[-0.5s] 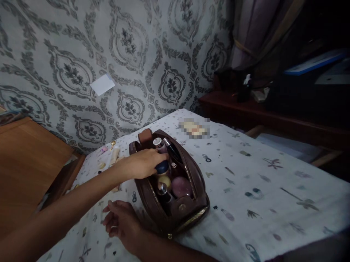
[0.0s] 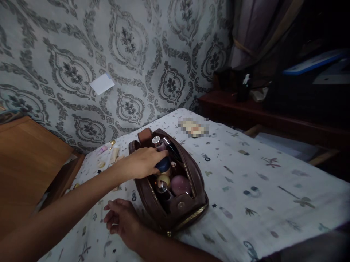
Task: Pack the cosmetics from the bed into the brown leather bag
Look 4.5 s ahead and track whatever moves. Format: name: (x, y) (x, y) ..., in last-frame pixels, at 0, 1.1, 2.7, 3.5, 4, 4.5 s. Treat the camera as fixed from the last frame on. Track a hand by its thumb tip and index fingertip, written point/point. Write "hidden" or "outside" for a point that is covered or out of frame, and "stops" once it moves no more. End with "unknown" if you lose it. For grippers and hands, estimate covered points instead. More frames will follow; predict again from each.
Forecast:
pale pink tube with silver cap: (160, 145) (151, 153) (155, 150) (156, 148) (139, 134) (142, 163)
left hand: (158, 171)/(164, 159) (149, 150)/(152, 147) (149, 154)/(154, 148) (157, 145)/(152, 146) (136, 128)/(130, 129) (142, 158)/(139, 154)

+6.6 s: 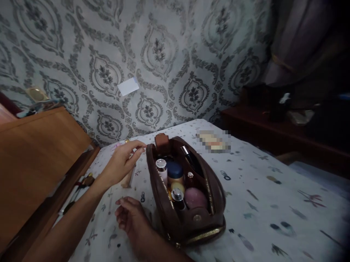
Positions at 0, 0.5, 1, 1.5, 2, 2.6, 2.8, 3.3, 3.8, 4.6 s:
yellow jar lid: (116, 177) (116, 177) (116, 177) (116, 177) (114, 179) (112, 181) (111, 180) (116, 193) (120, 195) (131, 203)
left hand: (144, 148)/(148, 149) (104, 177)/(107, 175) (96, 187)/(101, 185) (109, 186)/(113, 177) (116, 185)/(123, 176) (112, 185)/(114, 177) (112, 183)/(112, 174) (112, 198)/(121, 183) (118, 202)/(125, 186) (130, 212)/(133, 196)
right hand: (119, 200)/(118, 203) (116, 200)/(117, 204) (115, 201)/(117, 203) (115, 201)/(117, 202) (121, 199)/(120, 204) (121, 198)/(121, 202) (119, 198)/(121, 200) (120, 193)/(120, 195) (120, 194)/(122, 196) (136, 185)/(134, 195)

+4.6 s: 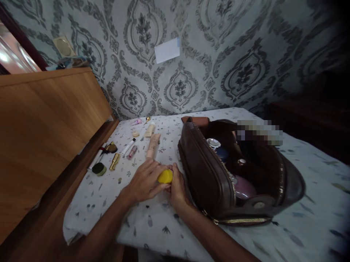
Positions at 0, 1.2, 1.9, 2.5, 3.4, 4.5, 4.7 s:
yellow jar lid: (165, 176) (162, 172) (160, 172) (151, 167) (141, 164) (161, 170) (161, 170)
small pale pink jar: hidden hidden hidden (165, 172) (161, 196) (169, 172) (169, 172)
left hand: (169, 183)/(170, 170) (163, 173)/(159, 170) (165, 174)/(157, 173) (150, 160)/(152, 168) (138, 157)/(146, 163) (163, 177)/(163, 162) (165, 180)/(159, 157)
right hand: (171, 161)/(165, 169) (168, 161)/(166, 173) (169, 162)/(163, 171) (171, 159)/(164, 168) (163, 163)/(152, 187) (172, 159)/(164, 167) (172, 160)/(164, 167)

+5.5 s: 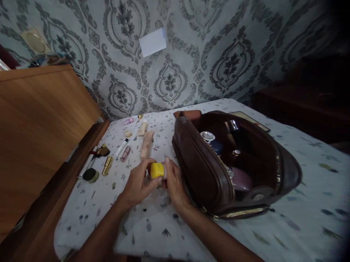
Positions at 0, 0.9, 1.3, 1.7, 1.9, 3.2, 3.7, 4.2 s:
yellow jar lid: (157, 170) (160, 170) (160, 171) (160, 173) (159, 172) (165, 117) (214, 112) (211, 130)
small pale pink jar: (165, 171) (168, 172) (167, 173) hidden hidden (173, 123) (216, 119) hidden
left hand: (159, 176)/(157, 165) (161, 179)/(161, 158) (163, 181)/(162, 159) (161, 180)/(164, 165) (162, 182)/(161, 162) (176, 117)/(163, 111) (214, 119)/(215, 114) (206, 135)/(211, 129)
right hand: (166, 158)/(162, 169) (167, 156)/(163, 171) (167, 156)/(162, 171) (164, 158)/(161, 171) (164, 158)/(160, 172) (159, 172)/(154, 180) unknown

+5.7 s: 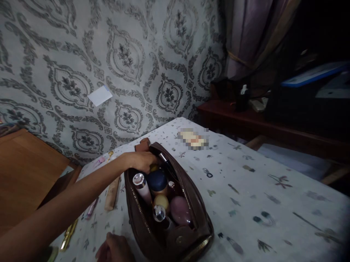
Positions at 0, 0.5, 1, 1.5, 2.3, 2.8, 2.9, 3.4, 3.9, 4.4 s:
left hand: (147, 171)/(155, 170) (146, 173)/(158, 170) (147, 173)/(154, 170) (145, 179)/(163, 173) (150, 183)/(161, 175) (138, 149)/(138, 155) (124, 152)/(124, 160) (93, 199)/(84, 213) (69, 218)/(69, 219) (47, 227)/(50, 220)
right hand: (112, 235)/(98, 257) (112, 235)/(98, 256) (110, 236)/(97, 256) (112, 235)/(97, 257) (111, 235)/(96, 257) (113, 233)/(98, 253) (113, 233)/(99, 253) (99, 232)/(104, 244) (92, 235)/(100, 240) (108, 209)/(96, 222)

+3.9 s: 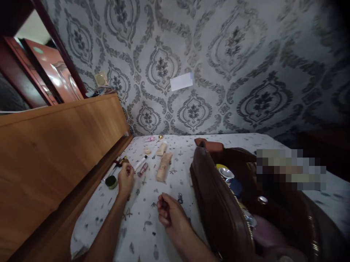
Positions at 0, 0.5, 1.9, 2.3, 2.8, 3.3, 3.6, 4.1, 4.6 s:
small round dark jar with black lid: (124, 161) (124, 161) (161, 181) (160, 183) (161, 185) (159, 185) (158, 186) (157, 182) (158, 182)
left hand: (132, 169)/(132, 169) (118, 165)/(120, 162) (162, 189)/(163, 173) (162, 190)/(163, 176) (162, 189)/(165, 178) (163, 189)/(164, 182) (161, 191)/(164, 181) (163, 185)/(166, 176) (161, 185)/(165, 176)
right hand: (158, 192)/(161, 200) (165, 181)/(157, 184) (165, 179)/(157, 181) (164, 180)/(161, 181) (167, 178)/(163, 188) (167, 179)/(163, 189) (168, 179)/(162, 187) (168, 180)/(165, 184) (167, 181)/(165, 183)

